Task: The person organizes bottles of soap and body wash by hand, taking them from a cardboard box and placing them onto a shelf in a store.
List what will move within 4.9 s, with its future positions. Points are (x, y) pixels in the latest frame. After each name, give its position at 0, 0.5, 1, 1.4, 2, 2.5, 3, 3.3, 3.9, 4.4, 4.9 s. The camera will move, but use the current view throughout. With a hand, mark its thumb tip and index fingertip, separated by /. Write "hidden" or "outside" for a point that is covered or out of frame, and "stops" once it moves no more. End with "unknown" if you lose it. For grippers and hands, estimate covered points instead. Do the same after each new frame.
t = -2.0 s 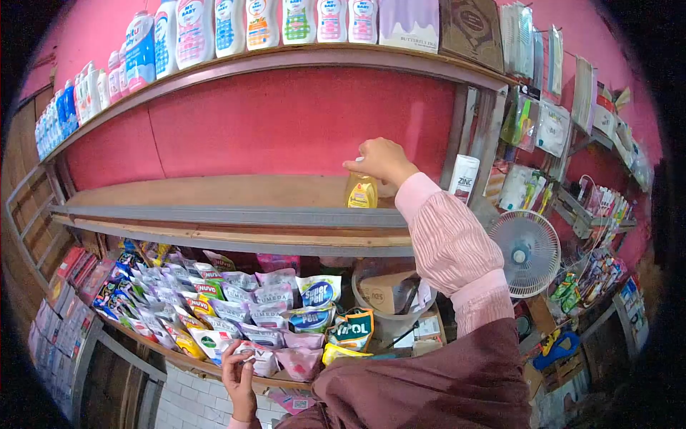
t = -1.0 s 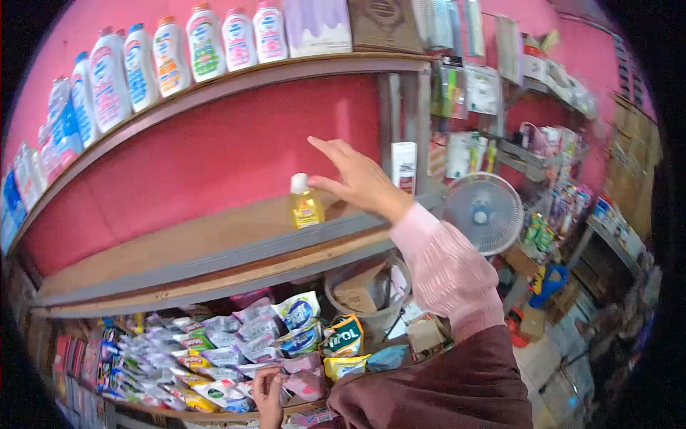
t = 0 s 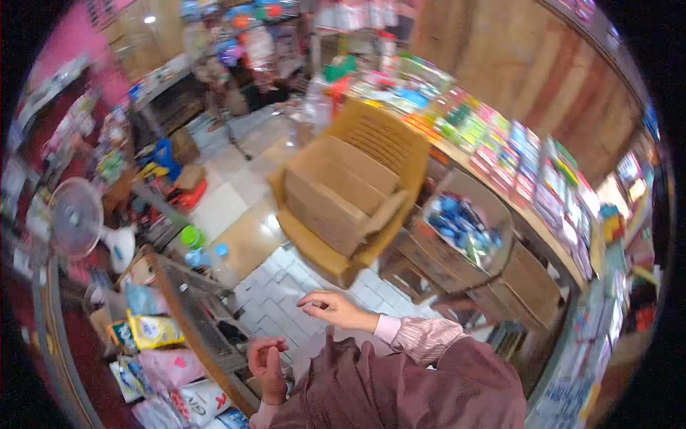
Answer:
pink bottle with silver cap: hidden hidden hidden hidden hidden hidden hidden hidden (441, 234) (432, 220) (442, 217)
small mint green bottle: hidden hidden hidden hidden hidden hidden hidden hidden (484, 218) (484, 218) (472, 228)
black spray bottle: hidden (474, 217) (474, 217) (470, 217) (457, 219) (434, 207) stops
left hand: (274, 347)/(274, 344) (408, 311)/(407, 309) (482, 258)/(482, 255) (481, 235)/(480, 234) (473, 227)/(471, 224) (471, 231)/(469, 228) (464, 235)/(462, 234) (461, 237)/(459, 234) (440, 214)/(437, 212) (454, 223)/(453, 219) (472, 232)/(473, 222)
right hand: (306, 310)/(299, 305) (406, 305)/(400, 299) (489, 232)/(485, 230) (479, 225)/(482, 214) (467, 229)/(472, 216) (450, 235)/(444, 226) (480, 226)/(484, 206) (476, 232)/(479, 216) (442, 224)/(439, 218) (448, 210)/(446, 201) (475, 234)/(468, 224)

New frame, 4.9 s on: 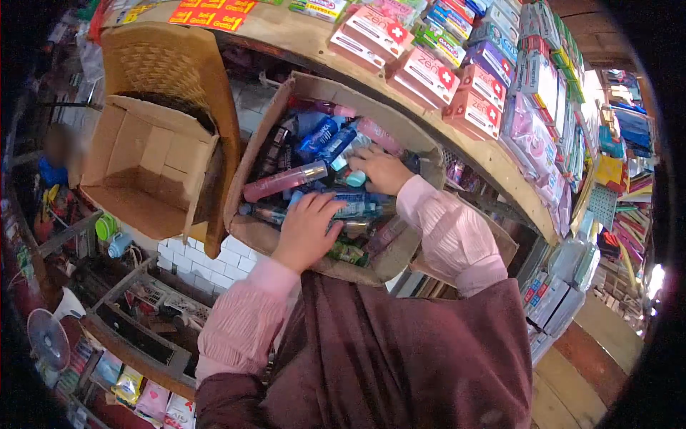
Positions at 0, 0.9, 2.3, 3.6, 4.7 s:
clear bottle with white label: hidden hidden hidden (408, 237) (423, 174)
dark blue spray bottle with light blue cap: hidden hidden (357, 225) (348, 249) (346, 216)
teal blue bottle with silver cap: (348, 207) (357, 238) (370, 250) stops
small mint green bottle: (359, 176) (386, 156) (310, 102) stops
left hand: (339, 225)/(342, 202) (332, 249)/(337, 213) (343, 262)/(348, 231) (344, 263)/(332, 250) (320, 238)/(319, 219)
right hand: (368, 182)/(353, 165) (408, 171)/(404, 168) (346, 183)/(356, 166) (347, 258)/(351, 222) (436, 168)/(442, 154)

